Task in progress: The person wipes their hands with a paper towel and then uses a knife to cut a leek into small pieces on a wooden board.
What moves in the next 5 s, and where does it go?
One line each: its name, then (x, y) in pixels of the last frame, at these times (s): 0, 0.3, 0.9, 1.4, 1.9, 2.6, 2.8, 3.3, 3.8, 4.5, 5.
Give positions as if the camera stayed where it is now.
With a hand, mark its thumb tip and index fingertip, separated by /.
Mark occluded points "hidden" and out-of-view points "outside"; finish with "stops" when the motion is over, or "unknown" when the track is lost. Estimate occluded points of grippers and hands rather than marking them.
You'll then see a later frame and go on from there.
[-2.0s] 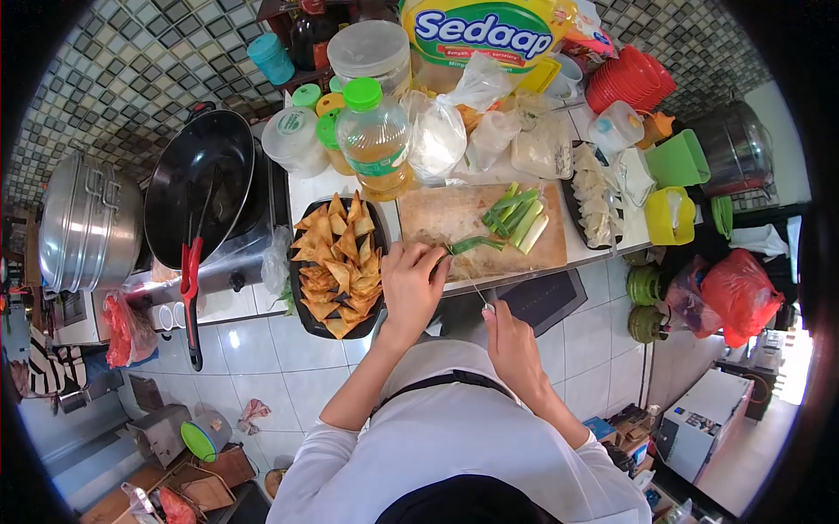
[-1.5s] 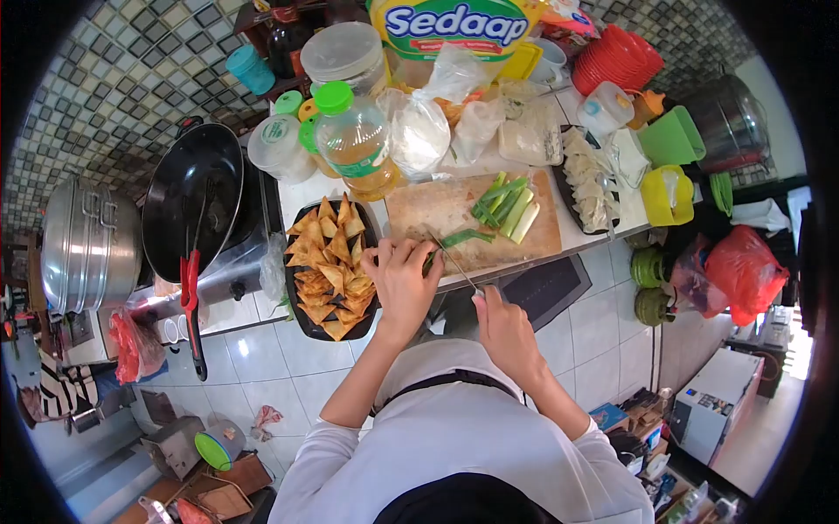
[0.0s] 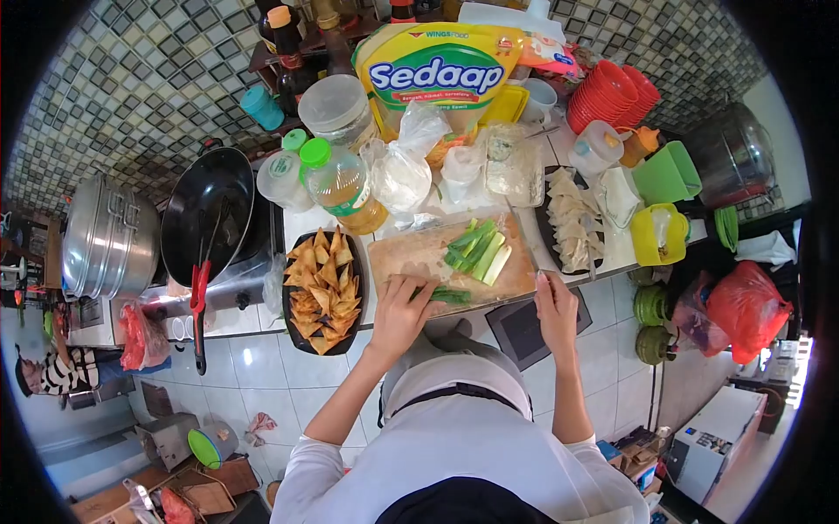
kitchen knife: (532, 259) (506, 263) (485, 240) (469, 244) (495, 192) (463, 267) (473, 266) (451, 257) (481, 243) (471, 256) (461, 192)
bunch of green leek leaves: (443, 295) (442, 292) (459, 293) (463, 304) (440, 303) (447, 300) (451, 310) (458, 319) (465, 312) (456, 319) (431, 294)
left hand: (438, 304)/(434, 283) (431, 305)/(432, 284) (457, 300)/(467, 278) (460, 304)/(463, 272) (433, 289)/(453, 286) (433, 280)/(452, 279) (448, 289)/(466, 293) (456, 299)/(473, 285) (454, 328)/(470, 308) (457, 316)/(473, 316) (432, 295)/(445, 295)
right hand: (541, 276)/(536, 279) (505, 303)/(512, 284) (467, 287)/(480, 284) (464, 301)/(475, 282) (498, 228)/(506, 213) (474, 293)/(474, 273) (470, 290)/(473, 269) (468, 301)/(471, 279) (484, 298)/(491, 286) (476, 298)/(478, 281) (471, 222)/(489, 221)

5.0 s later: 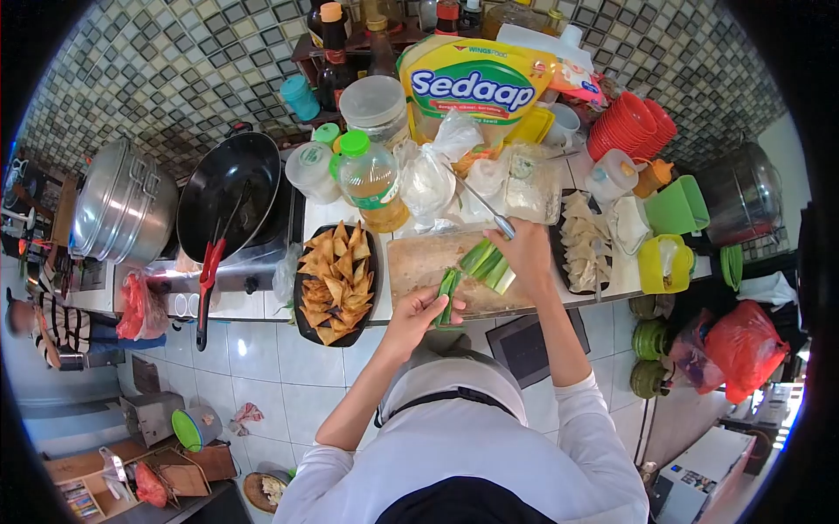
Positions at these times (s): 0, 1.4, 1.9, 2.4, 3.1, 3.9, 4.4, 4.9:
kitchen knife: (482, 202) (476, 264) (496, 215) (473, 218) (469, 243) (472, 266) (524, 261) (483, 294)
bunch of green leek leaves: (446, 295) (453, 305) (446, 296) (446, 292) (453, 284) (468, 318) (452, 266) (453, 269)
left hand: (447, 295)/(458, 297) (446, 288)/(461, 296) (449, 298)/(454, 306) (435, 285)/(445, 310) (441, 276)/(463, 286) (480, 311)/(493, 313) (455, 277)/(450, 250) (451, 288)/(451, 257)
right hand: (489, 231)/(506, 233) (466, 275)/(474, 271) (491, 246)/(504, 246) (477, 255)/(495, 253) (457, 282)/(461, 286) (473, 322)/(470, 299) (514, 290)/(517, 278) (490, 325)/(494, 320)

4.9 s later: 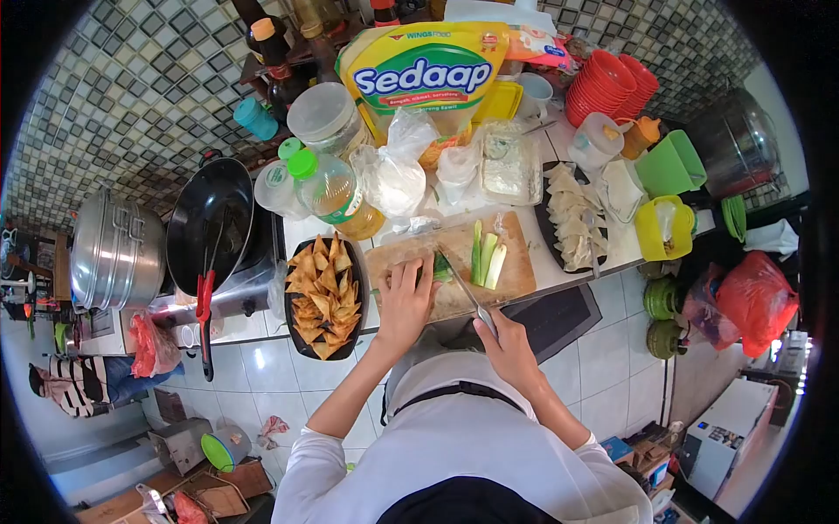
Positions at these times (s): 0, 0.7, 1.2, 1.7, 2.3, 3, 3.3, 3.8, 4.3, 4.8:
kitchen knife: (468, 291) (490, 287) (469, 297) (477, 285) (470, 291) (469, 289) (470, 290) (466, 295) stops
left hand: (435, 287)/(430, 257) (432, 294)/(432, 265) (437, 286)/(433, 261) (437, 290)/(438, 273) (440, 285)/(439, 272) (435, 293)/(444, 269) (443, 284)/(445, 264) (448, 281)/(445, 260) (444, 278)/(441, 278) (441, 283)/(445, 269)
right hand: (478, 323)/(483, 316) (502, 320)/(504, 321) (479, 329)/(486, 325) (488, 320)/(489, 321) (483, 321)/(484, 316) (478, 316)/(483, 311) (477, 322)/(485, 318) (470, 321)/(480, 320) (480, 321)/(481, 311) (478, 325)/(480, 322)

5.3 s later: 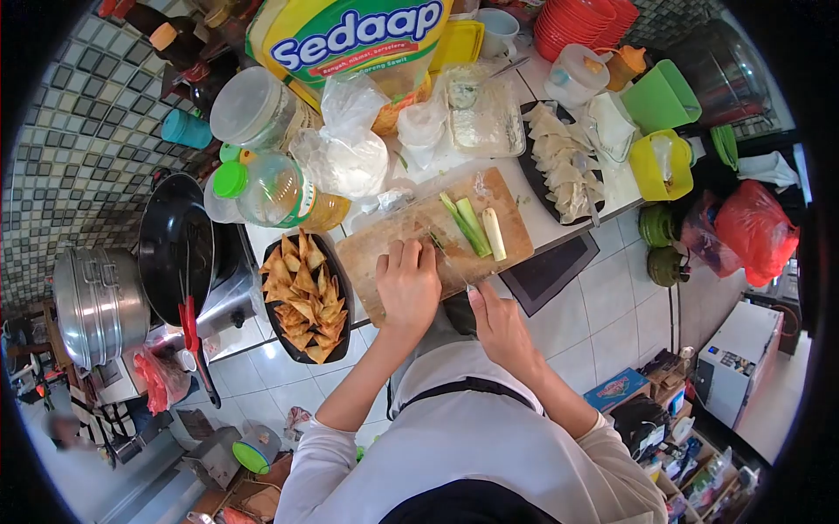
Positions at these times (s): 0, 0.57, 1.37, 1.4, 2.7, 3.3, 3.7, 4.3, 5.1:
right hand: (471, 294)/(474, 288) (474, 301)/(486, 304) (473, 302)/(479, 309) (472, 301)/(479, 309) (482, 305)/(490, 311) (474, 301)/(480, 310) (466, 299)/(475, 305) (453, 288)/(466, 295) (476, 299)/(482, 312)

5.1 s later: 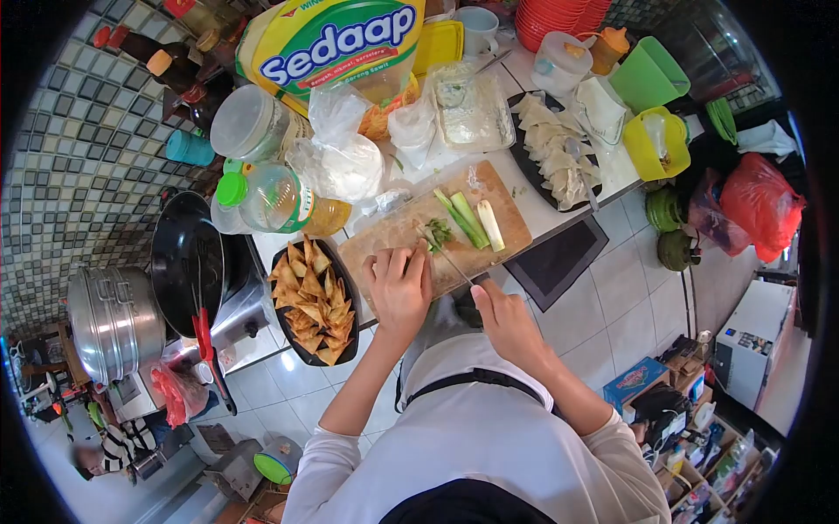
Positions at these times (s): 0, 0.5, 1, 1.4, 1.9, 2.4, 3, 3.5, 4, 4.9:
kitchen knife: (455, 266) (449, 268) (447, 267) (457, 275) (452, 268) (458, 266) (461, 269) (446, 270) (432, 257) (456, 266)
right hand: (476, 289)/(484, 302) (461, 288)/(473, 297) (462, 289)/(477, 297) (474, 299)/(488, 307) (469, 292)/(484, 297) (476, 288)/(485, 298) (479, 291)/(488, 301) (468, 293)/(476, 301) (452, 284)/(468, 290) (475, 287)/(486, 292)

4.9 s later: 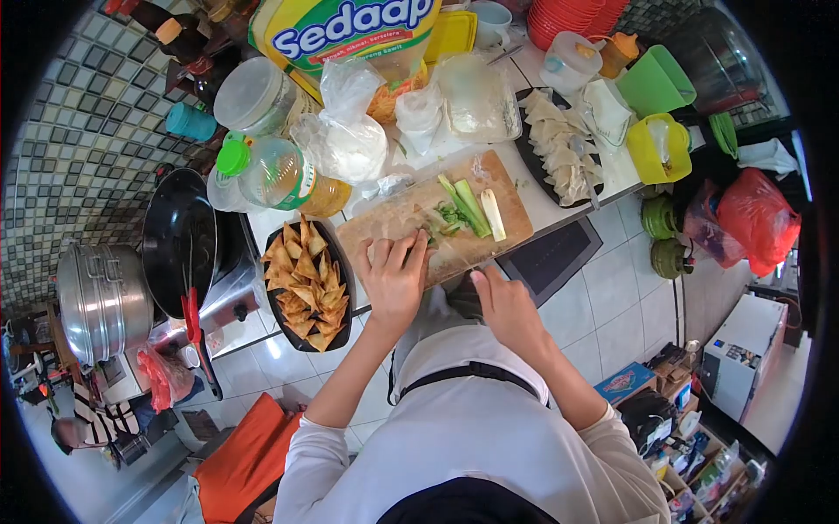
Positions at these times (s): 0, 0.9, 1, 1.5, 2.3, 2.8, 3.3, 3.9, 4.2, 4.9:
kitchen knife: (456, 254) (449, 256) (448, 256) (441, 252) (453, 254) (444, 254) (428, 241) (450, 250) (446, 255) (439, 252)
left hand: (426, 252)/(420, 236) (414, 238)/(409, 230) (412, 238)/(408, 231) (414, 238)/(408, 236) (418, 237)/(411, 230) (414, 239)/(407, 234) stops
right hand: (476, 276)/(485, 282) (470, 280)/(474, 286) (468, 281)/(474, 287) (457, 275)/(472, 281) (479, 280)/(491, 289) (464, 277)/(472, 284) (444, 263)/(458, 270) (472, 273)/(481, 284) (467, 279)/(473, 288) (455, 273)/(466, 281)

